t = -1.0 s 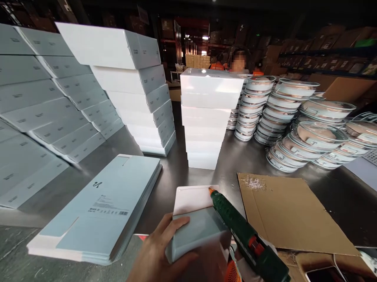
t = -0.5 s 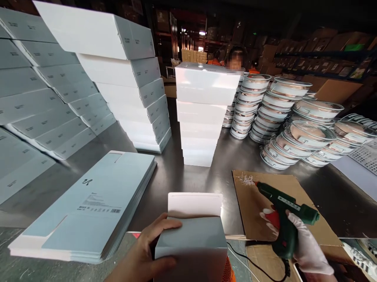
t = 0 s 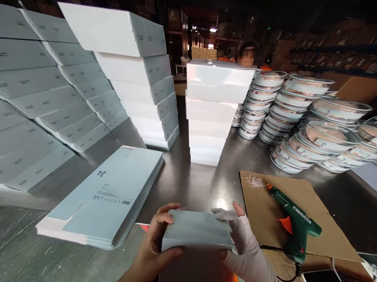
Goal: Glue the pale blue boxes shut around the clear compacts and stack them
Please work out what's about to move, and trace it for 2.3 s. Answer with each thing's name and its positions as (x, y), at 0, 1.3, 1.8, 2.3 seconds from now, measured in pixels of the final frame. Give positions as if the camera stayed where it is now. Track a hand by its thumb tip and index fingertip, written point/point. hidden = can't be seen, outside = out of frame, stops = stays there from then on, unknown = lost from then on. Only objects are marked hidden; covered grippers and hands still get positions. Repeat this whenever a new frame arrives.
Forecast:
pale blue box: (197, 239) hidden (205, 204) (193, 209)
clear compact: (331, 138) (341, 134) (329, 165) (182, 203)
right hand: (212, 252)/(221, 205) (328, 125)/(327, 124) (357, 136)/(320, 126) (239, 219)/(230, 190)

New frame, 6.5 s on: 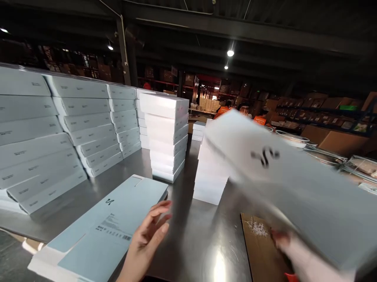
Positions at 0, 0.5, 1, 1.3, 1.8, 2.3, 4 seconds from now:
pale blue box: hidden (233, 120) (239, 121) (239, 121) (212, 113) (194, 108) (178, 108)
stack of pale blue boxes: (211, 172) (211, 172) (218, 163) (202, 159) (199, 150) (187, 146) (179, 146)
stack of pale blue boxes: (166, 137) (166, 137) (166, 137) (166, 138) (165, 136) (154, 132) (148, 135)
pale blue box: (109, 223) (109, 223) (109, 223) (109, 223) (109, 223) (109, 223) (217, 248)
left hand: (165, 220)/(168, 209) (142, 231)/(147, 226) (140, 167)/(129, 155) (159, 155)/(158, 152) (158, 154)/(157, 151) (153, 153)/(153, 150) (186, 253)/(192, 219)

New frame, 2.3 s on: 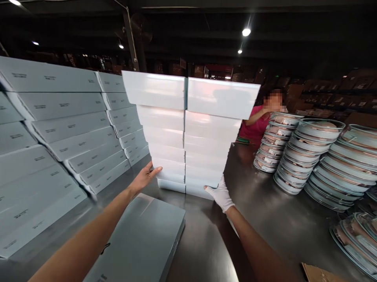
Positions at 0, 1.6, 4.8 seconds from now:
pale blue box: (222, 98) (201, 97) (201, 97)
stack of pale blue boxes: (207, 153) (187, 148) (187, 148)
stack of pale blue boxes: (164, 137) (150, 149) (150, 149)
pale blue box: (141, 239) hidden outside

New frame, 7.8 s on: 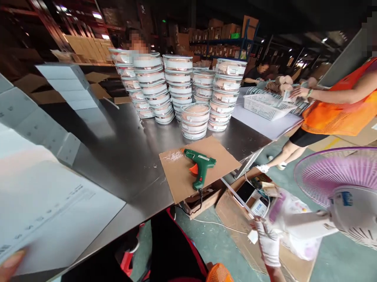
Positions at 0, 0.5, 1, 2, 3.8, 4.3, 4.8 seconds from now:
pale blue box: hidden (78, 200) (78, 200) (78, 200) hidden (131, 203) (142, 196)
clear compact: (195, 110) (195, 110) (195, 110) (195, 110) (194, 112) (148, 118) (95, 126)
translucent glue stick: hidden (279, 226) (269, 205) (254, 171) (220, 156) hidden hidden
right hand: (255, 217)/(253, 219) (319, 269)/(315, 264) unknown

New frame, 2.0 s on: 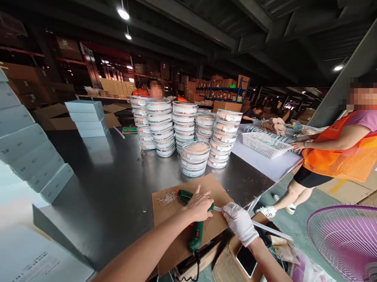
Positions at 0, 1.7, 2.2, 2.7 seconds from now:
green hot glue gun: (197, 208) (196, 199) stops
pale blue box: (35, 251) hidden (100, 260) (117, 250)
clear compact: (196, 150) (191, 149) (144, 154) (63, 181)
translucent glue stick: (256, 224) (217, 200) hidden hidden
right hand: (221, 211)/(222, 211) (192, 151)/(196, 143) (147, 159)/(148, 155) (94, 149)/(98, 153)

